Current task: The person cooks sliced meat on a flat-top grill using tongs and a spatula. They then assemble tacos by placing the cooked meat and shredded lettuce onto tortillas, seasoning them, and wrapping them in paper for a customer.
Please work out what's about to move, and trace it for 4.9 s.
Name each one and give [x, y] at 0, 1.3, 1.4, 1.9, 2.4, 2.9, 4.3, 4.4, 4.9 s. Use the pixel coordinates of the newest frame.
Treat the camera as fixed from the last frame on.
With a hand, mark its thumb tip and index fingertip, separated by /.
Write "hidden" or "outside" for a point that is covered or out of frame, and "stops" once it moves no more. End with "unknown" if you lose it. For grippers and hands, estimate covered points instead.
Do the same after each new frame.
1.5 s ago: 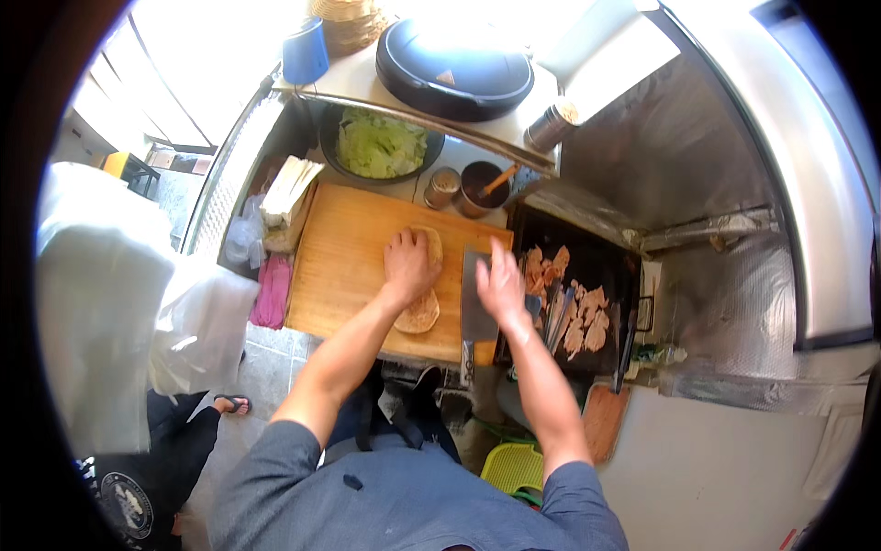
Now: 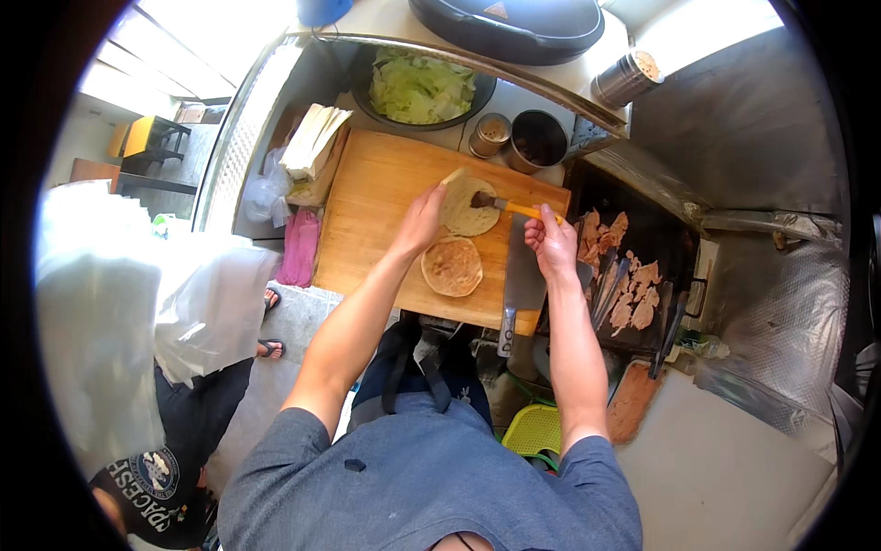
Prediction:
orange-handled sauce brush: [512, 207] [558, 153] [544, 156] [531, 237] [490, 286] [517, 250] [519, 124] stops
green-handled metal spatula: hidden [571, 346] [571, 346] [571, 346] [571, 346] [571, 346] [673, 361] [672, 363] [641, 365]
long steel tongs: [610, 292] [610, 292] [610, 292] [610, 292] [610, 292] [610, 292] [665, 341] [660, 344] [623, 323]
left hand: [442, 186]/[443, 181] [478, 284]/[461, 247] [469, 287]/[457, 254] [416, 277]/[430, 275] [414, 273]/[429, 264] [427, 280]/[432, 264] [566, 321]/[559, 322] [566, 320]/[558, 321] [542, 325]/[531, 309]
right hand: [546, 205]/[534, 206] [562, 143]/[560, 151] [547, 145]/[544, 155] [570, 239]/[556, 240] [497, 297]/[500, 287] [524, 263]/[525, 255] [622, 347]/[617, 347] [620, 351]/[616, 350] [597, 324]/[596, 325]

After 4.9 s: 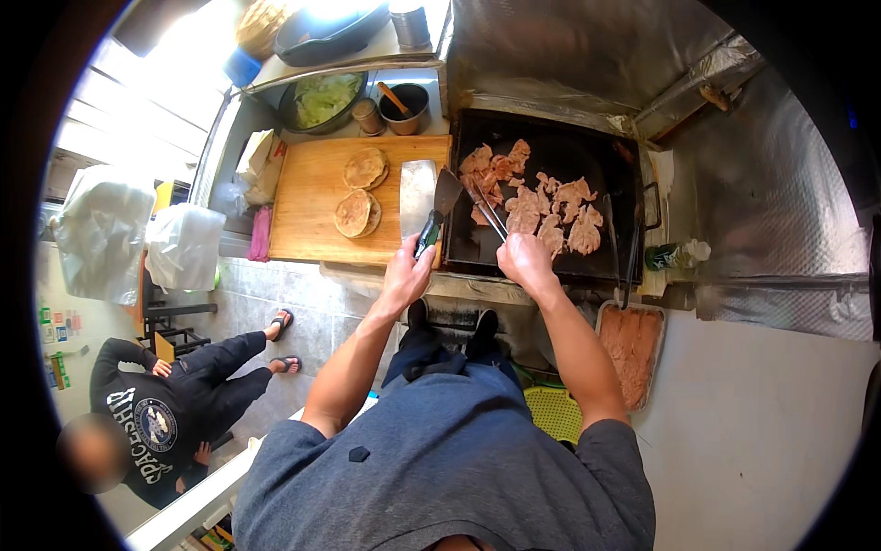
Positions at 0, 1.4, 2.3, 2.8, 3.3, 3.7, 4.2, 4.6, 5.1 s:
green-handled metal spatula: [439, 209] [433, 225] [437, 223] [438, 225] [417, 200] [440, 218] [439, 220] [440, 219] [435, 212]
long steel tongs: [487, 211] [495, 207] [495, 208] [503, 239] [493, 205] [518, 213] [502, 252] [485, 245] [519, 205]
pile of browned meat pieces: [496, 168] [479, 185] [484, 200] [478, 218] stops
right hand: [508, 244]/[515, 249] [528, 246]/[527, 257] [528, 236]/[526, 247] [538, 273]/[534, 282] [532, 244]/[529, 254] [544, 252]/[547, 261] [534, 301]/[533, 312] [528, 302]/[525, 312] [544, 240]/[546, 249]

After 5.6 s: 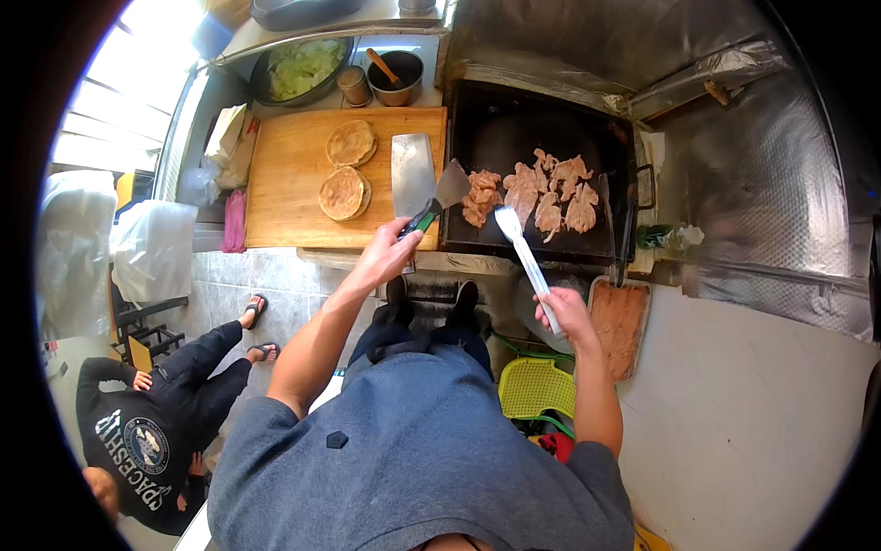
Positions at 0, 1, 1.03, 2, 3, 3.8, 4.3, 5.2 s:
green-handled metal spatula: [440, 200] [442, 213] [442, 213] [442, 213] [442, 213] [442, 213] [431, 218] [481, 184]
long steel tongs: [526, 260] [522, 202] [520, 200] [390, 188] [394, 162] [388, 164] [397, 151] [411, 129]
steel tongs with dark grip: [607, 211] [607, 211] [607, 211] [607, 211] [607, 211] [607, 211] [607, 211] [562, 214]
pile of browned meat pieces: [480, 197] [508, 145] [506, 142] [372, 141] stops
left hand: [420, 231]/[422, 233] [381, 167]/[375, 163] [372, 155]/[367, 151] [337, 140]/[340, 133] [335, 139]/[336, 134] [337, 140]/[338, 135] [402, 216]/[403, 199] [471, 208]/[484, 186]
right hand: [540, 291]/[533, 299] [532, 248]/[525, 252] [532, 248]/[524, 252] [412, 218]/[408, 227] [426, 197]/[435, 204] [425, 203]/[430, 215] [425, 153]/[443, 146] [570, 249]/[576, 253]

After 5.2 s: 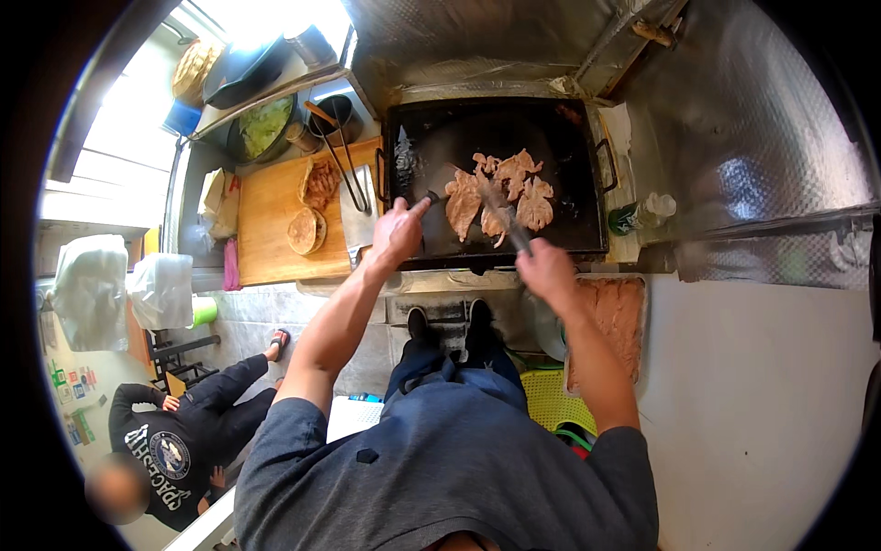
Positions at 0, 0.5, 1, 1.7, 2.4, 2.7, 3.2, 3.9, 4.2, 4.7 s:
green-handled metal spatula: [428, 200] [391, 206] [404, 221] [474, 209] [467, 226] [473, 235] [476, 183] [440, 129] [452, 162] [444, 181]
steel tongs with dark grip: [504, 214] [476, 197] [486, 249] [555, 247] [559, 253] [543, 260] [567, 232] [556, 219] [537, 252] [538, 231]
long slice of meat: [461, 202] [440, 193] [442, 205] [437, 177] stops
broad slice of meat: [534, 205] [534, 205] [534, 205] [536, 200] [549, 203] [547, 203] [560, 195] stops
small slice of meat: [493, 223] [493, 223] [493, 223] [493, 223] [499, 222] [498, 207] [498, 207] [498, 207] [498, 207] [511, 187]
left hand: [413, 224]/[424, 201] [390, 230]/[393, 221] [399, 236]/[405, 232] [451, 240]/[468, 218] [436, 261]/[442, 239] [449, 262]/[467, 242] [456, 219]/[472, 197] [420, 172]/[432, 148] [441, 179]/[451, 184] [444, 215]/[447, 215]
right hand: [523, 249]/[534, 253] [495, 229]/[502, 230] [508, 277]/[521, 276] [559, 253]/[551, 260] [565, 282]/[572, 288] [547, 273]/[545, 283] [570, 263]/[581, 269] [560, 254]/[572, 259] [540, 274]/[543, 282] [542, 270]/[545, 273]

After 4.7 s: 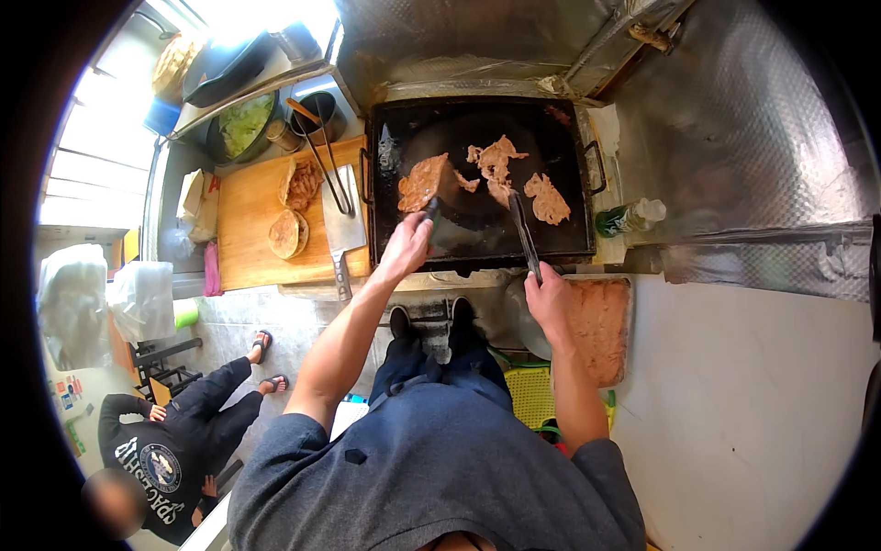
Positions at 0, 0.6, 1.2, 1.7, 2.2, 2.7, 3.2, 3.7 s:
green-handled metal spatula: [438, 193] [434, 198] [431, 181] [455, 206] [464, 182] [445, 211] [432, 207] [420, 172]
steel tongs with dark grip: [524, 234] [533, 237] [498, 196] [533, 184] [533, 195] [501, 189] [522, 206] [501, 222]
long slice of meat: [423, 182] [423, 182] [423, 182] [423, 182] [423, 182] [423, 182] [429, 175] [436, 194]
broad slice of meat: [546, 200] [515, 215] stops
small slice of meat: [501, 193] [477, 206] stops
ragged clump of meat slices: [497, 158] [497, 158] [497, 158] [510, 149] [513, 147] [481, 161] stops
left hand: [429, 219]/[431, 218] [424, 221]/[427, 223] [417, 196]/[421, 200] [436, 224]/[433, 226] [443, 208]/[445, 214] [431, 239]/[430, 235] [414, 234]/[421, 233] [418, 192]/[418, 195]
right hand: [529, 272]/[532, 275] [541, 275]/[551, 275] [510, 230]/[519, 231] [535, 214]/[545, 217] [532, 200]/[525, 209] [517, 222]/[528, 221] [533, 241]/[542, 241] [518, 257]/[528, 257]

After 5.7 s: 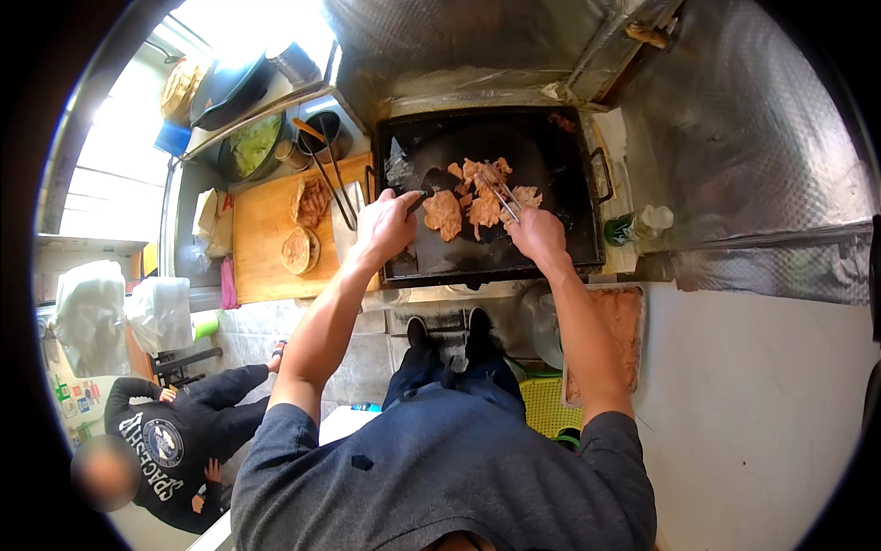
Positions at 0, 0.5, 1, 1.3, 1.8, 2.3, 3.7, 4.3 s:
green-handled metal spatula: [427, 189] [447, 217] [383, 161] [398, 167] [429, 181] [396, 239] stops
steel tongs with dark grip: [501, 197] [518, 241] [548, 245] [557, 255] [564, 216] stops
green glass bottle: [639, 225] [639, 225] [639, 225] [639, 225] [639, 225] [649, 210] [640, 215] [529, 211]
left hand: [414, 216]/[421, 192] [421, 249]/[431, 227] [354, 168]/[369, 160] [476, 121]/[485, 113] [416, 203]/[420, 181] [388, 287]/[379, 264] [336, 264]/[328, 251] [295, 152]/[288, 133]
right hand: [515, 224]/[522, 226] [533, 276]/[542, 278] [551, 285]/[561, 286] [555, 294]/[564, 298] [561, 243]/[586, 248] [634, 202]/[658, 205] [632, 221]/[643, 228] [378, 261]/[386, 249]

